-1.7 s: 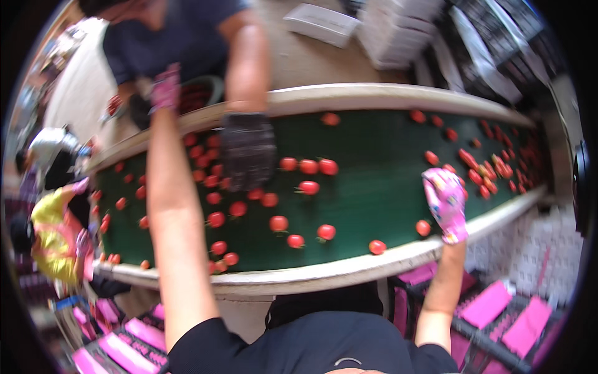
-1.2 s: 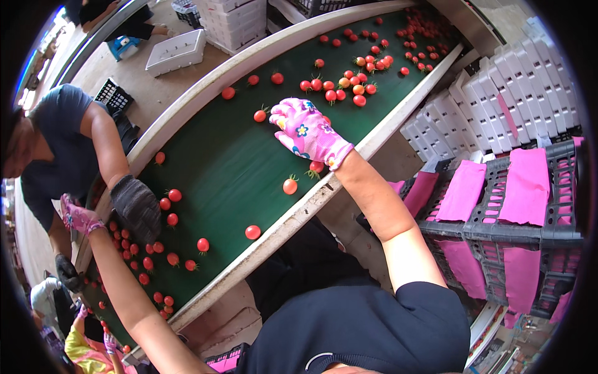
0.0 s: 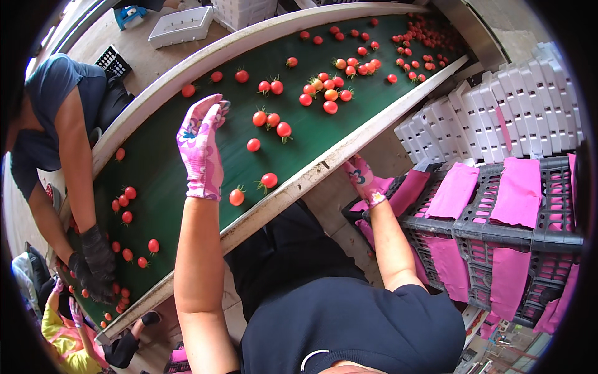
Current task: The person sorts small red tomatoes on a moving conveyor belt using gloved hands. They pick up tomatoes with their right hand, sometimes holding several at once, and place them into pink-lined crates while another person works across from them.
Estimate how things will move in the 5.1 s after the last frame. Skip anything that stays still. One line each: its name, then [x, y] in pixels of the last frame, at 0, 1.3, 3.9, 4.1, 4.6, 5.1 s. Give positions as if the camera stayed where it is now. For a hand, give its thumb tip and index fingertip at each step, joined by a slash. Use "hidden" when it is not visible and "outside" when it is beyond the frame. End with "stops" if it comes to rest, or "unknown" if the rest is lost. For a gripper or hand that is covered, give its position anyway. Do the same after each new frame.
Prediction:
left hand: [214, 108]/[217, 96] [204, 105]/[208, 96] [201, 111]/[206, 101] [203, 111]/[209, 100] [205, 111]/[210, 103] [208, 115]/[214, 107]
right hand: [342, 160]/[343, 155] [297, 52]/[303, 35] [332, 89]/[332, 78] [334, 71]/[335, 61] [303, 82]/[302, 71] [325, 77]/[324, 63]

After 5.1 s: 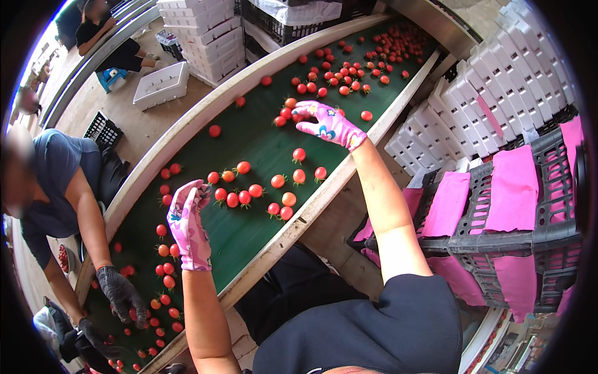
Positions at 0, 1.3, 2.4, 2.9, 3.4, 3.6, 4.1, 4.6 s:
left hand: [192, 192]/[197, 183] [170, 193]/[173, 183] [171, 191]/[175, 182] [174, 190]/[178, 180] [147, 195]/[149, 184] [141, 194]/[143, 183] [189, 180]/[186, 172] [210, 170]/[205, 166]
right hand: [298, 125]/[295, 110] [296, 108]/[293, 94] [257, 148]/[251, 134] [310, 123]/[310, 107] [318, 130]/[318, 128] [330, 146]/[333, 144] [334, 133]/[337, 130] [358, 125]/[355, 119]

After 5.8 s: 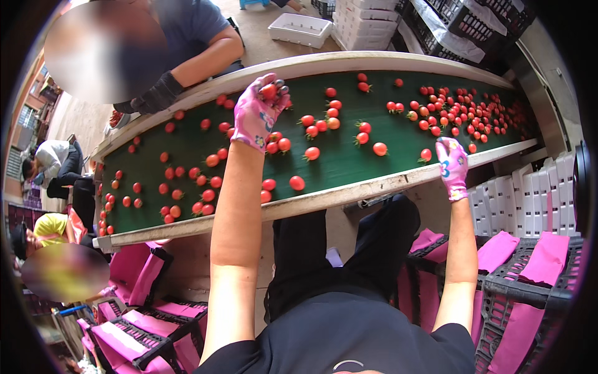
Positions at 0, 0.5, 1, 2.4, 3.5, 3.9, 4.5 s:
handful of small red tomatoes: [269, 92] [292, 103] [326, 111] [330, 116] hidden hidden [361, 115]
left hand: [264, 81]/[275, 77] [289, 82]/[300, 77] [328, 89]/[335, 87] [335, 95]/[341, 93] [370, 126]/[376, 118] [377, 155]/[379, 144] [357, 88]/[371, 103]
right hand: [438, 145]/[441, 139] [372, 152]/[370, 130] [404, 143]/[404, 126] [437, 133]/[449, 120] [403, 153]/[405, 136] [415, 138]/[420, 128] [409, 152]/[410, 135]

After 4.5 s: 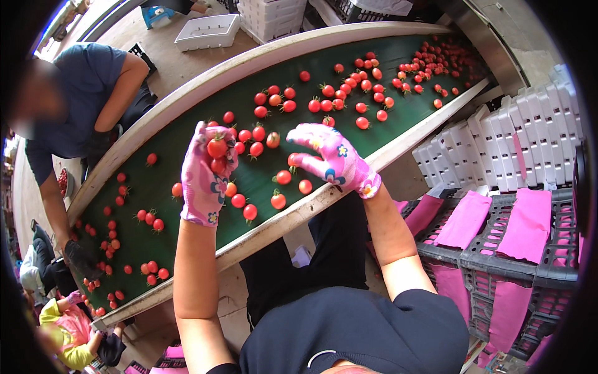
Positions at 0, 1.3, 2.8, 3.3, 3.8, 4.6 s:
handful of small red tomatoes: [218, 154] [226, 156] [217, 161] [217, 163] [227, 165] [203, 153]
left hand: [203, 126]/[224, 134] [213, 133]/[231, 127] [203, 136]/[222, 133] [208, 140]/[222, 135] [216, 139]/[235, 141] [186, 129]/[205, 120]
right hand: [297, 162]/[295, 139] [255, 147]/[254, 103] [315, 138]/[313, 122] [347, 76]/[352, 63] [323, 76]/[327, 63] [385, 165]/[390, 157]

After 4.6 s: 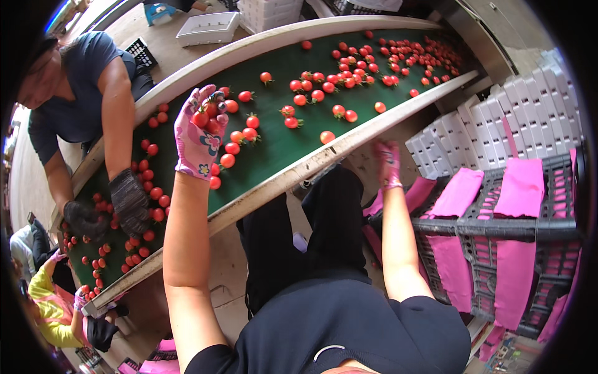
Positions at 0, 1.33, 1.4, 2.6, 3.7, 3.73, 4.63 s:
handful of small red tomatoes: [207, 117] [217, 118] [216, 117] [260, 103] hidden hidden hidden
left hand: [194, 94]/[211, 87] [206, 92]/[225, 95] [205, 93]/[224, 96] [250, 79]/[272, 75] [131, 102]/[123, 100] [130, 103]/[123, 101] [126, 84]/[119, 71]
right hand: [378, 144]/[383, 138] [293, 94]/[294, 79] [311, 98]/[314, 87] [276, 88]/[270, 73] [308, 90]/[302, 76] [309, 89]/[302, 75] [336, 104]/[329, 94]

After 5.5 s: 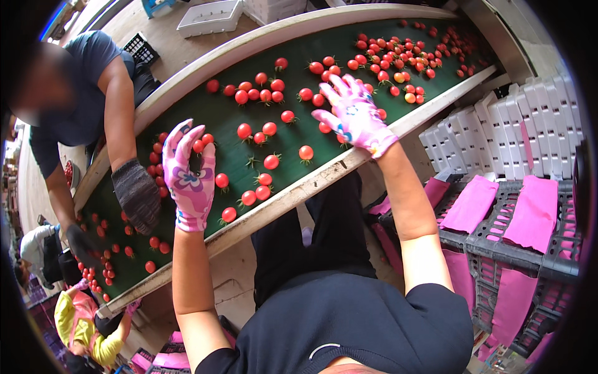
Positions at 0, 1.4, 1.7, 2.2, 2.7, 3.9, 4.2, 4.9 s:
handful of small red tomatoes: hidden hidden [180, 157] [204, 167] [194, 157] [205, 150] [193, 155] [194, 154]
left hand: [206, 145]/[202, 128] [166, 141]/[185, 124] [166, 141]/[181, 125] [203, 139]/[222, 130] [180, 134]/[206, 130] [197, 135]/[217, 131] [185, 138]/[204, 131] [188, 140]/[200, 131]
right hand: [317, 115]/[324, 85] [200, 166]/[180, 141] [326, 99]/[336, 91] [285, 126]/[279, 107] [279, 109]/[290, 75] [291, 111]/[294, 83] [258, 182]/[240, 163] [315, 114]/[315, 90]

